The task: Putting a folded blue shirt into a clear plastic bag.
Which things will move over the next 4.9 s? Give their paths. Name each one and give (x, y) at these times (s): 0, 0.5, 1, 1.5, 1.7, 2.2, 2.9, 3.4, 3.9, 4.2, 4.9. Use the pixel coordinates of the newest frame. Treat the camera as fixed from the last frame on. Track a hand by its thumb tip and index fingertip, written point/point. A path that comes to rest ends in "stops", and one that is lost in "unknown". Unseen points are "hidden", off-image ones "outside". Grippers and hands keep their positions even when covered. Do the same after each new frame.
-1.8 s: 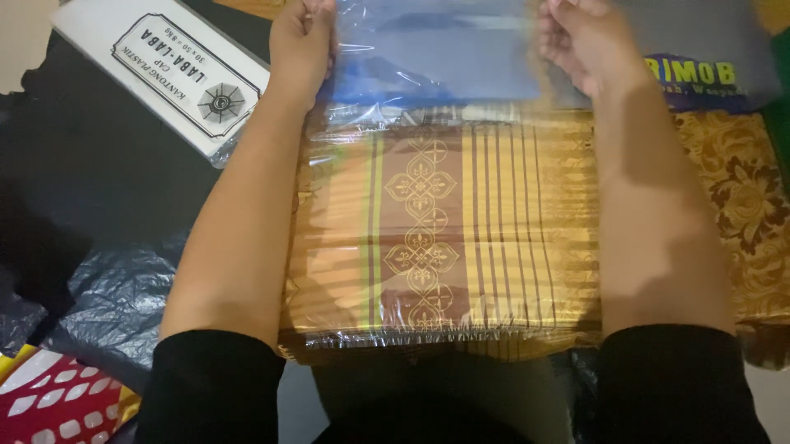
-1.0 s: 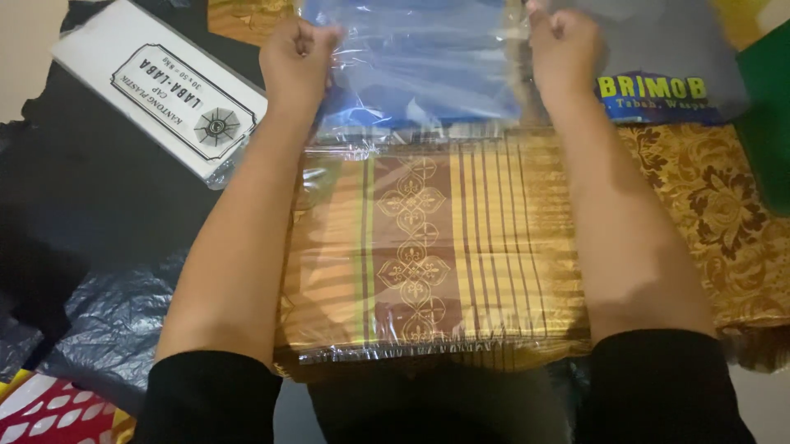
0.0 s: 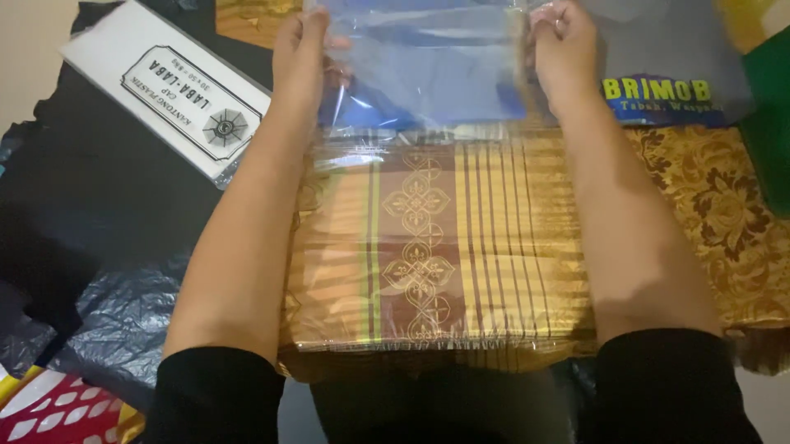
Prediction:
left hand: (319, 16)/(326, 23) (317, 10)/(331, 27) (331, 25)/(331, 24) (327, 25)/(317, 48) (332, 32)/(322, 55) (327, 42)/(328, 43) (315, 25)/(323, 51) (318, 23)/(334, 31) (318, 32)/(323, 33) (320, 34)/(326, 47) (332, 50)/(331, 50)
right hand: (545, 23)/(537, 19) (556, 14)/(552, 16) (549, 25)/(541, 12) (549, 22)/(543, 14) (548, 27)/(542, 21) (536, 47)/(535, 48) (546, 28)/(541, 37) (555, 26)/(538, 37) (547, 26)/(532, 27) (544, 35)/(531, 39) (544, 31)/(524, 52)

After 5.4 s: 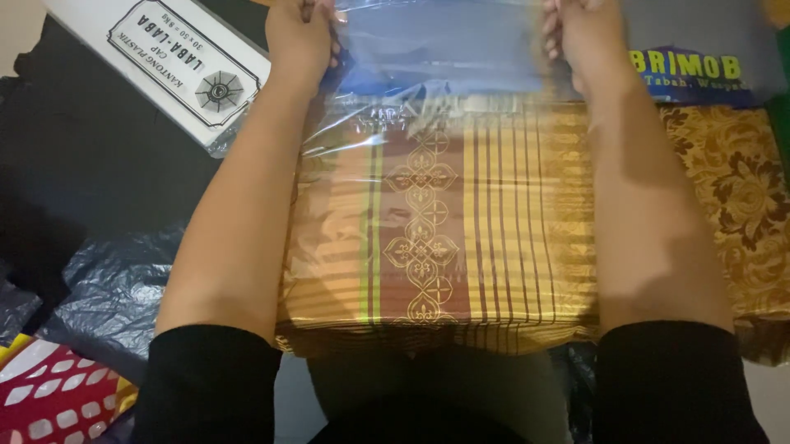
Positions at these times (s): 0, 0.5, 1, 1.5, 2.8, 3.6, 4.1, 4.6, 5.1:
left hand: (323, 7)/(330, 9) (324, 7)/(325, 20) (322, 3)/(331, 15) (328, 9)/(331, 21) (337, 6)/(339, 30) (339, 12)/(337, 30) (340, 17)/(340, 34) stops
right hand: outside/(545, 10) outside/(546, 11) outside/(552, 16) (565, 1)/(552, 17) outside/(549, 9) outside/(556, 7) outside outside outside

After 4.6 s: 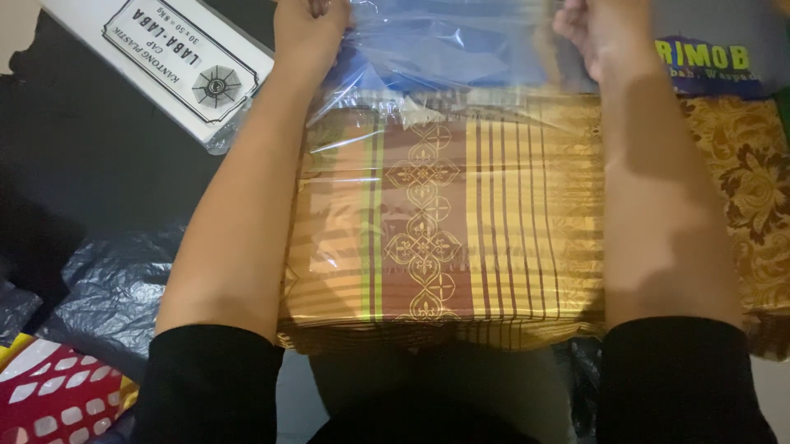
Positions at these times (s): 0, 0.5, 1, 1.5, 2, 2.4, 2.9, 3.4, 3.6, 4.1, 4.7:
left hand: (341, 5)/(343, 21) (342, 4)/(344, 23) outside/(342, 19) outside/(343, 16) (338, 0)/(343, 18) outside/(338, 22) outside/(342, 14) outside/(347, 12) outside/(344, 12) outside/(339, 15) outside
right hand: outside outside outside outside outside/(567, 2) outside outside outside outside/(573, 1) stops

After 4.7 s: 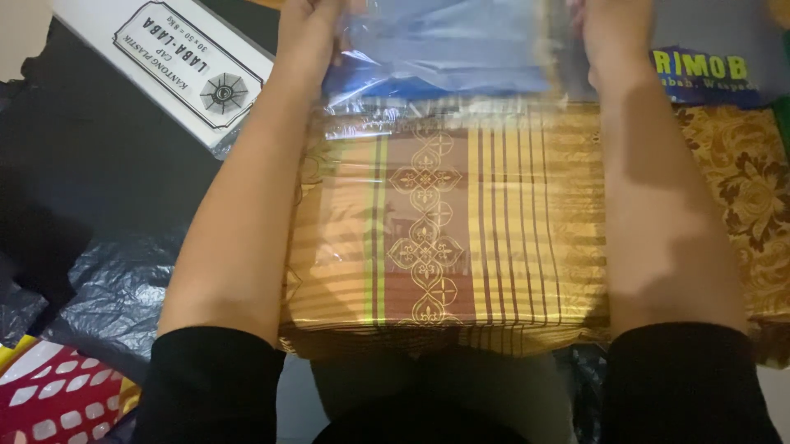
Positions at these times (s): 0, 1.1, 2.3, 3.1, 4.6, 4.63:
clear plastic bag: (447, 99) (452, 97) (447, 87) stops
left hand: outside/(351, 5) (338, 6)/(344, 9) outside/(333, 6) outside/(342, 2) outside outside
right hand: outside/(574, 11) outside outside outside outside outside

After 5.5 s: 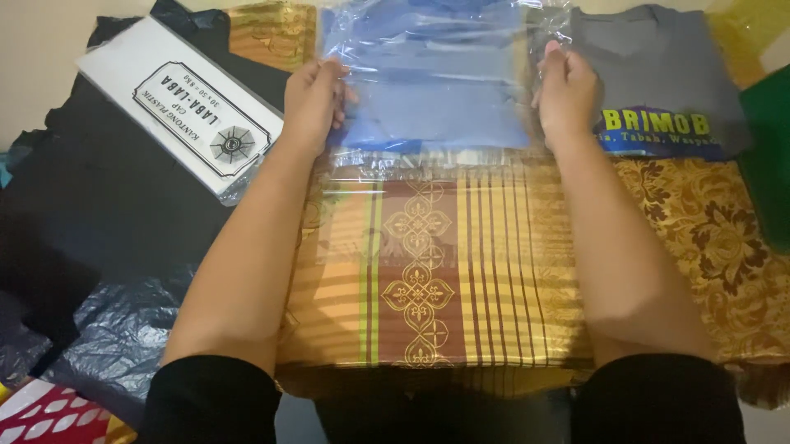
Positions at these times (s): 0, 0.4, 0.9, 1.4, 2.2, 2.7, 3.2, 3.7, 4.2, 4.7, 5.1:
left hand: (333, 66)/(346, 72) (341, 65)/(343, 83) (340, 70)/(347, 79) (333, 70)/(342, 73) (322, 67)/(343, 83) (345, 93)/(347, 95) (335, 85)/(345, 85) (335, 75)/(342, 92) (341, 77)/(348, 76) (342, 83)/(344, 84) (339, 76)/(342, 75)
right hand: (554, 50)/(541, 66) (555, 57)/(542, 72) (548, 66)/(542, 65) (558, 55)/(537, 67) (553, 75)/(544, 65) (555, 77)/(545, 64) (546, 80)/(537, 70) (543, 77)/(534, 78) (541, 74)/(529, 73) (549, 71)/(537, 66) (533, 83)/(544, 62)

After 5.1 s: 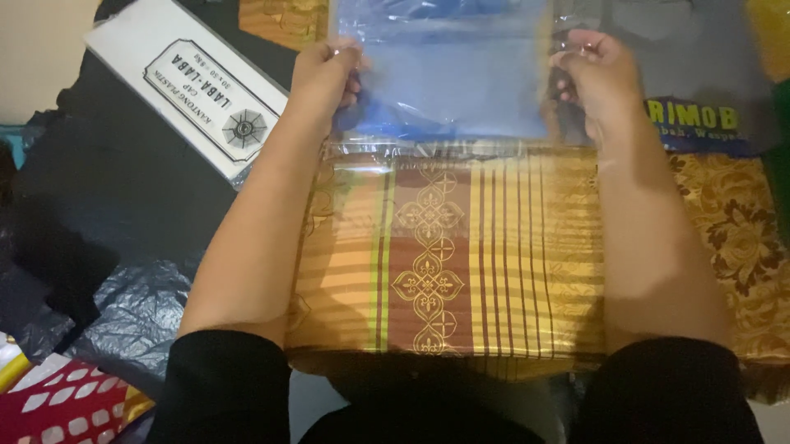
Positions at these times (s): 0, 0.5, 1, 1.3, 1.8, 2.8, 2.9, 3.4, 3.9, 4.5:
left hand: (353, 53)/(356, 52) (348, 37)/(354, 69) (346, 34)/(355, 58) (355, 48)/(347, 42) (357, 53)/(352, 40) (342, 27)/(345, 36) (342, 26)/(346, 35) (341, 28)/(347, 39) (336, 25)/(360, 44) (357, 42)/(358, 45)
right hand: (559, 62)/(571, 39) (584, 39)/(566, 59) (586, 38)/(569, 48) (566, 51)/(546, 68) (565, 53)/(557, 79) (573, 40)/(565, 31) (574, 38)/(567, 27) (589, 24)/(575, 21) (595, 27)/(584, 22) (574, 46)/(562, 44)

